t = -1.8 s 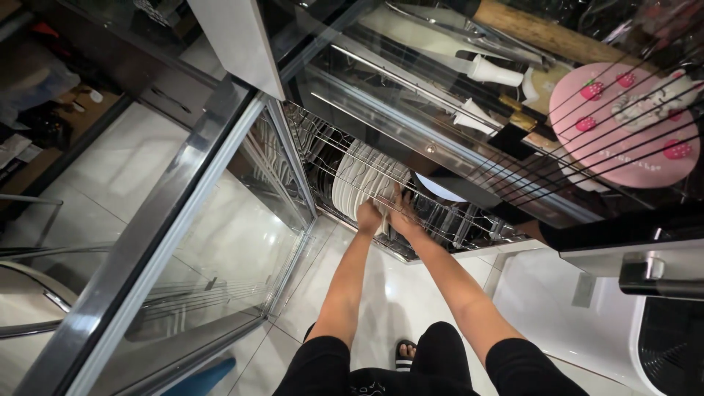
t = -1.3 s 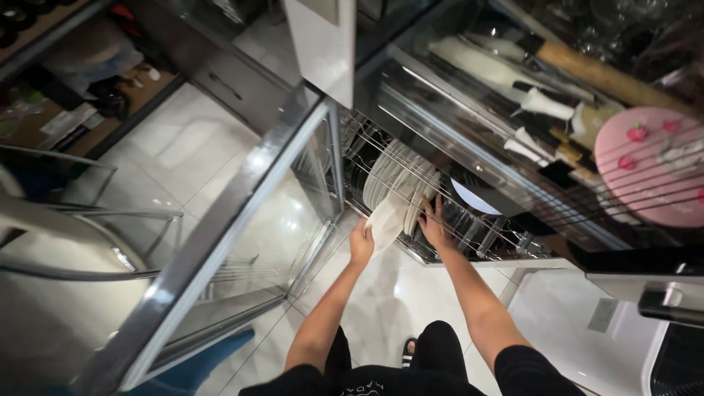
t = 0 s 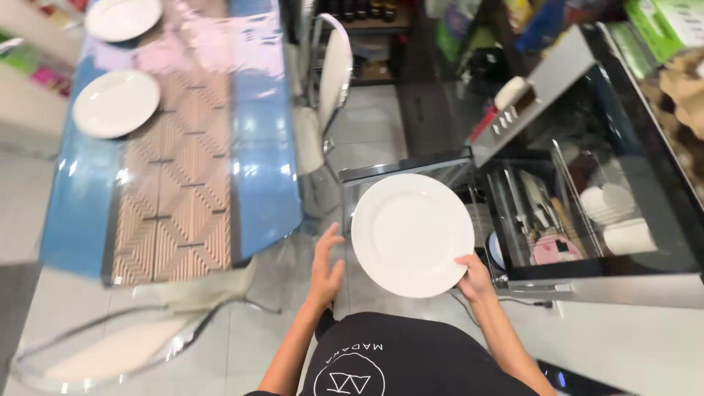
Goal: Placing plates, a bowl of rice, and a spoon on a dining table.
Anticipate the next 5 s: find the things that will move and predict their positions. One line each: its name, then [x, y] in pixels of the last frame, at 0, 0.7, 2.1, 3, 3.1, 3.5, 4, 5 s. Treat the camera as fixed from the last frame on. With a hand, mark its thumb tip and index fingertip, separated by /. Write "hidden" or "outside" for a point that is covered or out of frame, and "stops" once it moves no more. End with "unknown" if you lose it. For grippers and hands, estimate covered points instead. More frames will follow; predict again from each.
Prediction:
white dinner plate: [412, 235] [226, 309] [172, 240] [178, 210] [177, 210] [172, 209] [153, 201] [153, 201]
left hand: [342, 262]/[341, 240] [165, 324]/[191, 299] [135, 235]/[150, 224] [144, 215]/[154, 208] [142, 215]/[151, 208] [138, 216]/[146, 208] [116, 224]/[108, 208] [285, 254]/[289, 237]
right hand: [458, 257]/[446, 240] [296, 268]/[281, 253] [237, 222]/[232, 213] [246, 203]/[242, 197] [246, 203]/[242, 196] [241, 202]/[242, 198] [264, 208]/[264, 203] [427, 362]/[428, 351]

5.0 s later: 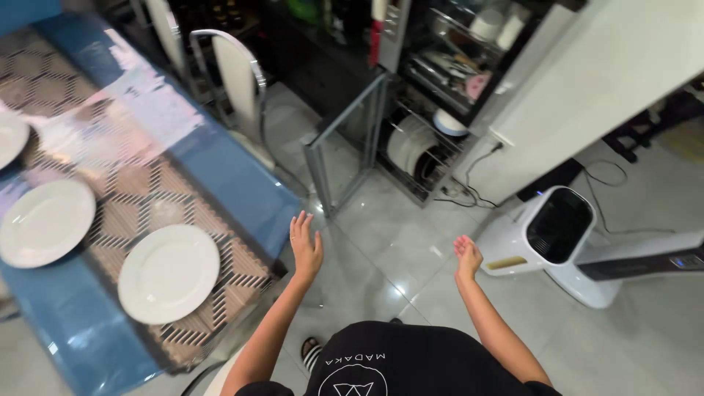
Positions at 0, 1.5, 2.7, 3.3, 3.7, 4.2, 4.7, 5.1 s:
white dinner plate: hidden hidden [423, 158] [405, 155] [409, 169] [411, 160] [341, 169] [295, 193]
metal-framed glass cabinet door: [347, 148] [347, 148] [347, 148] [347, 148] [347, 148] [347, 148] [347, 148] [369, 125]
left hand: [317, 232]/[311, 216] [412, 172]/[414, 171] [423, 166]/[423, 158] [397, 161]/[395, 162] [402, 179]/[402, 175] [394, 184]/[400, 172] [305, 194]/[310, 190] [256, 214]/[266, 207]
right hand: [468, 239]/[463, 233] [426, 182]/[425, 167] [424, 168]/[423, 155] [420, 167]/[418, 152] [428, 170]/[412, 185] [445, 172]/[429, 173] [386, 142]/[369, 151] [343, 165]/[336, 145]

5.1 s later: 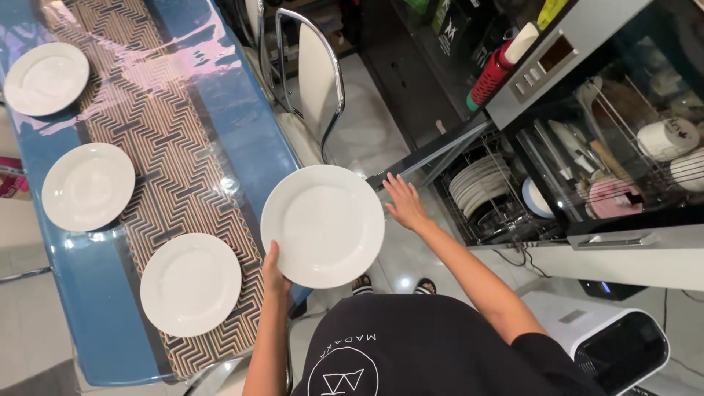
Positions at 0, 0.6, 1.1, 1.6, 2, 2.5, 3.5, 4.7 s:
white dinner plate: [322, 227] [311, 202] [394, 203] [466, 225] [471, 228] [399, 165] [300, 51] outside
metal-framed glass cabinet door: [431, 157] [432, 171] [462, 192] [496, 201] [488, 185] [488, 185] hidden hidden
left hand: [274, 241]/[287, 231] [262, 212]/[275, 203] [349, 197]/[356, 193] [422, 211]/[426, 207] [412, 223]/[418, 216] [335, 189]/[347, 176] [282, 108]/[283, 90] [237, 45]/[229, 41]
right hand: [386, 205]/[384, 181] [386, 220]/[380, 194] [457, 269]/[467, 247] [547, 274]/[533, 259] [546, 228]/[527, 210] [460, 134]/[442, 122] outside/[292, 4] outside

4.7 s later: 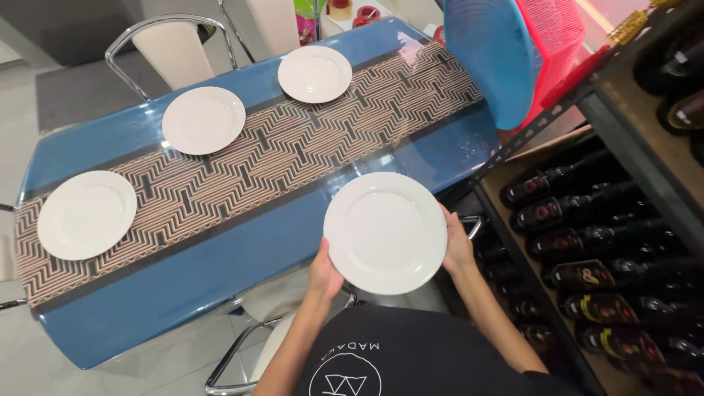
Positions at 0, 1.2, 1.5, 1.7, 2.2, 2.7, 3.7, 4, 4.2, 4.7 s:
white dinner plate: [385, 233] [381, 173] [380, 173] [380, 175] [379, 162] stops
left hand: [324, 239]/[340, 228] [340, 192]/[341, 182] [343, 192]/[340, 182] [343, 193]/[335, 191] [330, 211]/[320, 203] [265, 263]/[262, 245] [236, 279]/[247, 265] [227, 294]/[242, 284] [235, 333]/[251, 327] outside
right hand: [454, 212]/[431, 201] [422, 147]/[407, 148] [420, 150]/[408, 151] [421, 149]/[413, 149] [418, 161]/[410, 155] [377, 213]/[374, 200] [347, 287]/[350, 271] [323, 338]/[332, 321] [323, 383]/[335, 368] outside

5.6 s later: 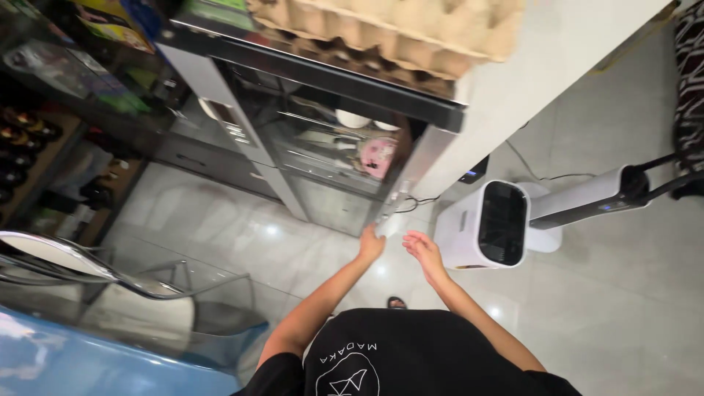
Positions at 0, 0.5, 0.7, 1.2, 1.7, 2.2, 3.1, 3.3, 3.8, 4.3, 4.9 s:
white dinner plate: hidden hidden hidden hidden hidden hidden [337, 172] [337, 171] [334, 177] [328, 186] [374, 235]
metal-framed glass cabinet door: [333, 206] [329, 200] [328, 207] [305, 225] [296, 221] stops
left hand: [384, 234]/[373, 218] [384, 208]/[374, 208] [382, 213]/[372, 216] [342, 291]/[323, 275] [364, 311]/[361, 307] [356, 233]/[351, 229] [337, 184]/[324, 176] [335, 181]/[326, 176] [332, 191]/[328, 189] [325, 203]/[326, 204] [368, 261]/[369, 254]
right hand: [412, 240]/[407, 232] [427, 240]/[418, 235] [423, 251]/[414, 246] [406, 269]/[399, 266] [387, 274]/[380, 272] [376, 247]/[374, 240] [345, 196]/[336, 181] [347, 194]/[337, 179] [348, 189]/[338, 183] [347, 186]/[338, 172] [400, 209]/[377, 227]

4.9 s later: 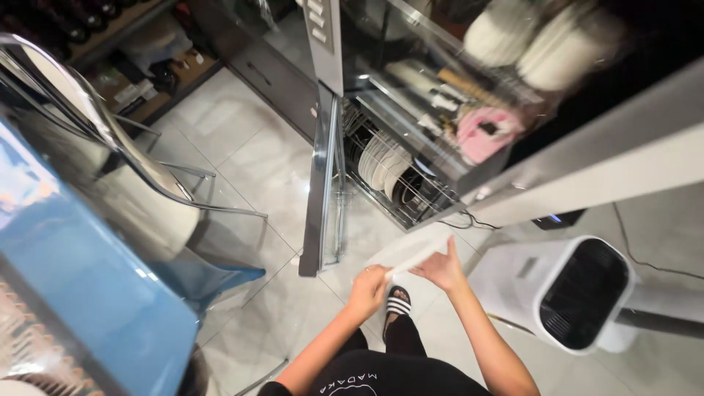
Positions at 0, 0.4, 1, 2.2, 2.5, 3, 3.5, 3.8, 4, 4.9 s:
white dinner plate: [407, 251] [422, 287] [274, 294] [301, 244] [325, 229] [230, 216] [107, 187] [56, 173] [47, 172] [52, 224]
metal-framed glass cabinet door: [327, 185] [327, 185] [336, 153] [391, 176] [391, 176] [391, 176] hidden hidden hidden hidden
left hand: [385, 280]/[390, 272] [362, 373]/[378, 351] [185, 341]/[216, 305] [219, 271]/[248, 248] [247, 261]/[271, 239] [150, 282]/[178, 248] [63, 284]/[80, 254] [51, 262]/[44, 249] [58, 252]/[46, 248] [75, 280]/[65, 282]
right hand: [453, 234]/[414, 242] [492, 323]/[463, 295] [378, 239]/[355, 229] [437, 266]/[448, 230] [439, 220]/[421, 201] [303, 153]/[284, 136] [134, 92]/[115, 94] [48, 82]/[34, 96] [13, 86]/[4, 104] outside/[5, 189]

